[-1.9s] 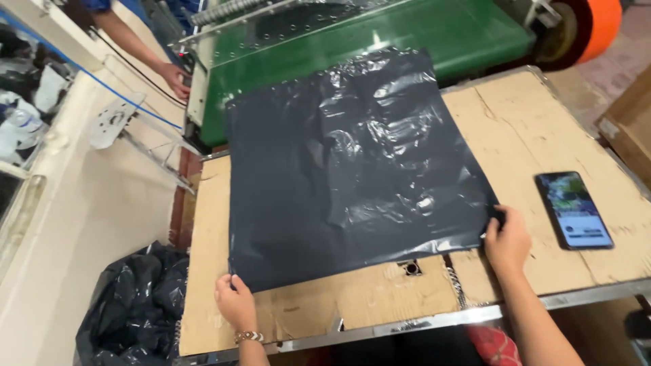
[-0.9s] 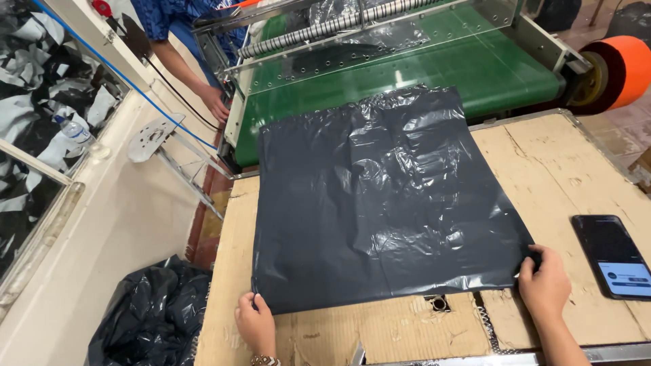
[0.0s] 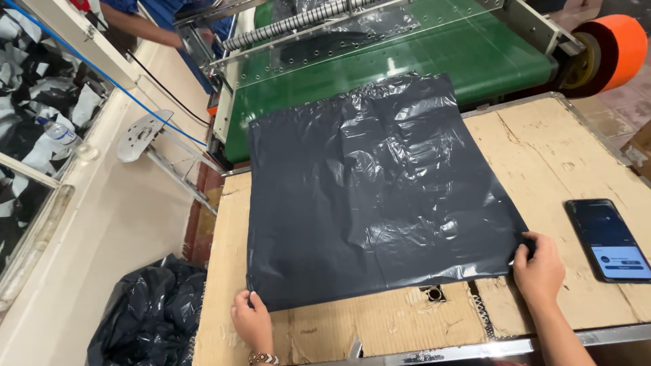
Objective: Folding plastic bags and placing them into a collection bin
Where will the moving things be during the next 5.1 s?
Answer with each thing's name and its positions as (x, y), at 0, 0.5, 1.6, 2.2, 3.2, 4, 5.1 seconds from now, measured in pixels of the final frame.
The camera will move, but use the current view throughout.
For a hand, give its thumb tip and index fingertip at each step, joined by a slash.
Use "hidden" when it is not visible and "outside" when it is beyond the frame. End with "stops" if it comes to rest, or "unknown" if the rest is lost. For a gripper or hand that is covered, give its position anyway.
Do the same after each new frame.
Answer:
stack of dark gray plastic bags: (371, 189) (371, 188) (373, 190) (375, 200) (373, 230) (387, 262) (394, 267)
left hand: (253, 295)/(248, 293) (251, 295)/(247, 294) (253, 294)/(248, 293) (250, 303)/(246, 305) (373, 222)/(363, 199) (300, 216)/(289, 203) (273, 203)/(269, 198)
right hand: (525, 247)/(526, 235) (526, 248)/(527, 235) (526, 248)/(526, 236) (534, 266)/(535, 251) (436, 142)/(454, 126) (480, 174)/(469, 168) (466, 163)/(465, 159)

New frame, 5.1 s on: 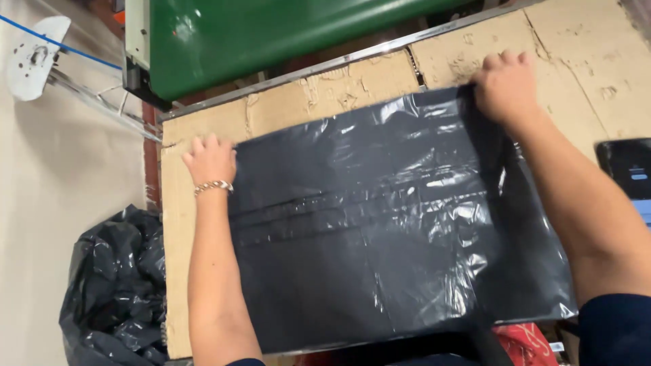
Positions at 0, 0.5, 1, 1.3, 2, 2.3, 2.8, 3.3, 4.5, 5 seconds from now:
stack of dark gray plastic bags: (387, 224) (388, 231) (384, 224) (387, 231) (386, 219) (384, 220) (386, 228) (416, 256) (457, 237) (449, 223)
left hand: (232, 154)/(226, 148) (194, 228)/(184, 233) (280, 299)/(256, 276) (376, 218)/(364, 193) (279, 215)/(252, 195) (289, 238)/(264, 213) (304, 308)/(296, 310) (324, 231)/(347, 249) (362, 223)/(352, 236) (360, 224)/(351, 236)
right hand: (480, 88)/(478, 82) (571, 140)/(565, 151) (506, 267)/(512, 239) (355, 227)/(357, 193) (452, 179)/(471, 146) (454, 182)/(471, 151) (346, 303)/(339, 270) (445, 301)/(419, 302) (487, 310)/(507, 283) (393, 200)/(392, 161)

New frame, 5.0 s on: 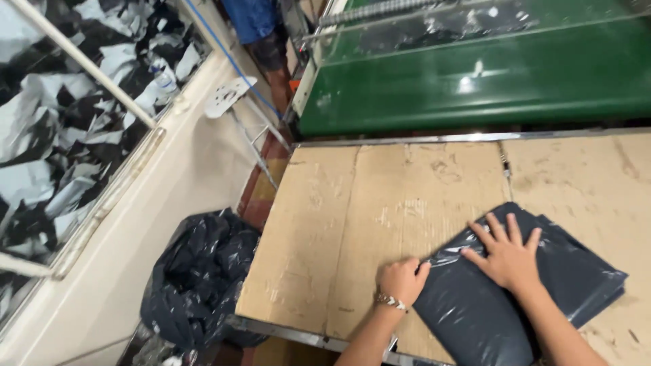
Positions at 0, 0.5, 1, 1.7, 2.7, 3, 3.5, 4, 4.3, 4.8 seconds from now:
right hand: (462, 252)/(469, 221) (465, 241)/(476, 218) (502, 232)/(539, 234) (513, 224)/(535, 242) stops

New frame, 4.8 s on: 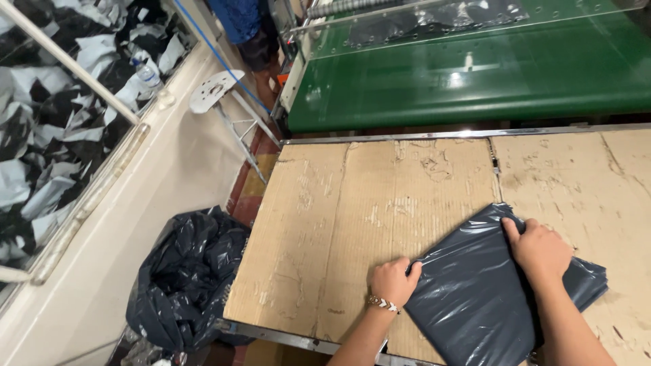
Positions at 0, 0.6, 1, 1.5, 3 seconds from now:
stack of dark gray plastic bags: (497, 287) (473, 263) (452, 256) (446, 261) (438, 303)
left hand: (418, 263)/(404, 277) (401, 271)/(393, 281) (384, 278)/(382, 272) (386, 278)/(383, 271) (244, 365)/(250, 295)
right hand: (505, 218)/(525, 236) (461, 195)/(485, 202) (390, 264)/(395, 235) (463, 298)/(465, 261) outside/(575, 345)

